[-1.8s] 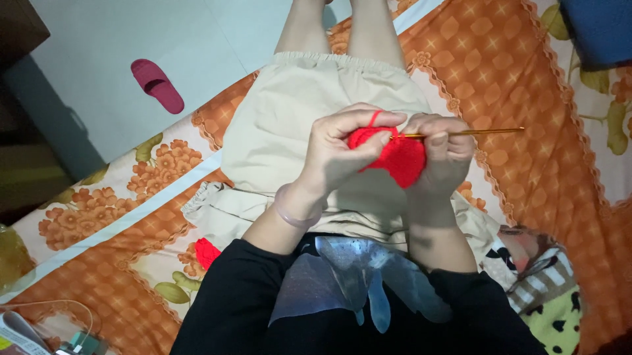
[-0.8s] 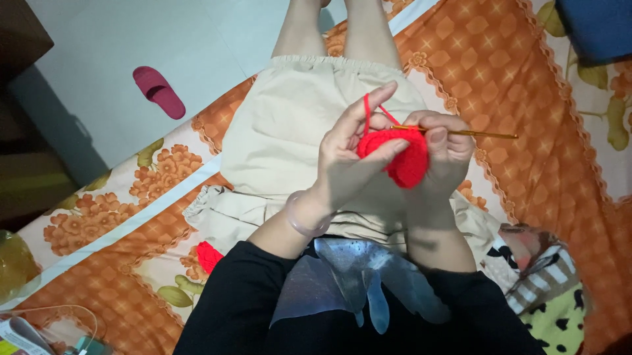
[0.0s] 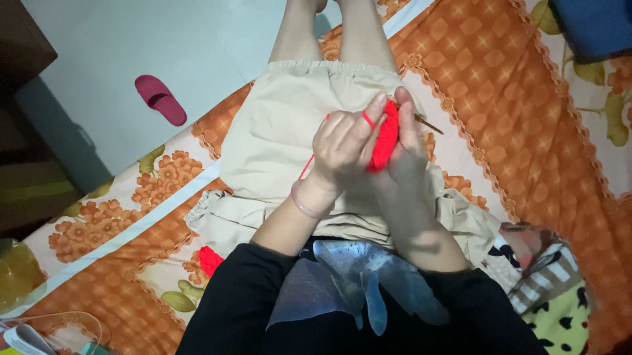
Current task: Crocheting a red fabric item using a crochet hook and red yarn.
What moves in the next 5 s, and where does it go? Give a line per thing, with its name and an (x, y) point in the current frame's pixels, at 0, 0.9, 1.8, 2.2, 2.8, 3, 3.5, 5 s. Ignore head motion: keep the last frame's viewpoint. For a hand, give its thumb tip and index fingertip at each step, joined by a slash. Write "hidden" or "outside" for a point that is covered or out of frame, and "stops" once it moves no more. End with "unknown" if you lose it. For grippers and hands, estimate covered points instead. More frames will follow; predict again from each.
gold crochet hook: (420, 119) (453, 142) (433, 135) (452, 124) (446, 119) (455, 117) (460, 143) (434, 130)
red crochet piece with yarn: (385, 138) (371, 156) (370, 147) (385, 149) (385, 154) (386, 157) (383, 155) (377, 149)
left hand: (385, 114)/(388, 100) (377, 142)/(366, 86) (384, 133)/(372, 87) (376, 136)/(374, 98) (377, 135)/(371, 96) (375, 135)/(370, 96) (375, 133)/(371, 96) (379, 132)/(375, 103)
right hand: (406, 109)/(395, 97) (417, 137)/(404, 130) (409, 132)/(397, 129) (433, 121)/(419, 123) (438, 118)/(419, 122) (438, 117)/(423, 122) (421, 136)/(404, 134) (414, 126)/(402, 123)

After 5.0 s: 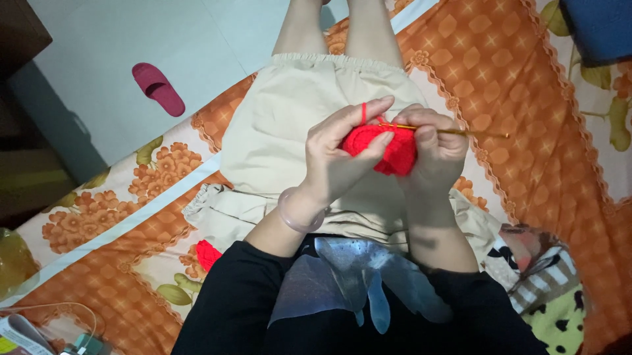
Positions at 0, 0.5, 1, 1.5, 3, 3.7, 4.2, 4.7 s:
gold crochet hook: (444, 131) (441, 149) (456, 141) (473, 142) (473, 142) (444, 145) (449, 148) (441, 120)
red crochet piece with yarn: (385, 149) (376, 146) (396, 146) (397, 157) (403, 145) (400, 150) (404, 147) (403, 134)
left hand: (389, 132)/(386, 101) (391, 134)/(386, 98) (398, 150)/(397, 111) (342, 146)/(347, 159) (364, 158)/(386, 137) (393, 133)/(366, 76) (395, 137)/(369, 74) (390, 125)/(393, 104)
right hand: (424, 126)/(411, 123) (398, 140)/(409, 138) (427, 132)/(425, 128) (436, 139)/(438, 135) (433, 131)/(430, 131) (423, 137)/(422, 131) (432, 135)/(432, 129) (432, 111)/(429, 99)

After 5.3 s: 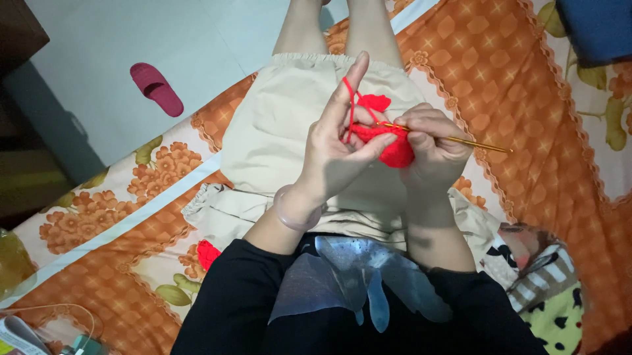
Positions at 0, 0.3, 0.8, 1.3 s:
gold crochet hook: (444, 137) (459, 142) (467, 151) (465, 144)
red crochet piece with yarn: (391, 147) (391, 150) (387, 164) (377, 173)
left hand: (394, 136)/(360, 61) (387, 137)/(361, 66) (381, 148)/(376, 72) (379, 151)/(389, 85)
right hand: (414, 134)/(410, 125) (420, 136)/(417, 131) (429, 142)/(423, 144) (429, 142)/(422, 145)

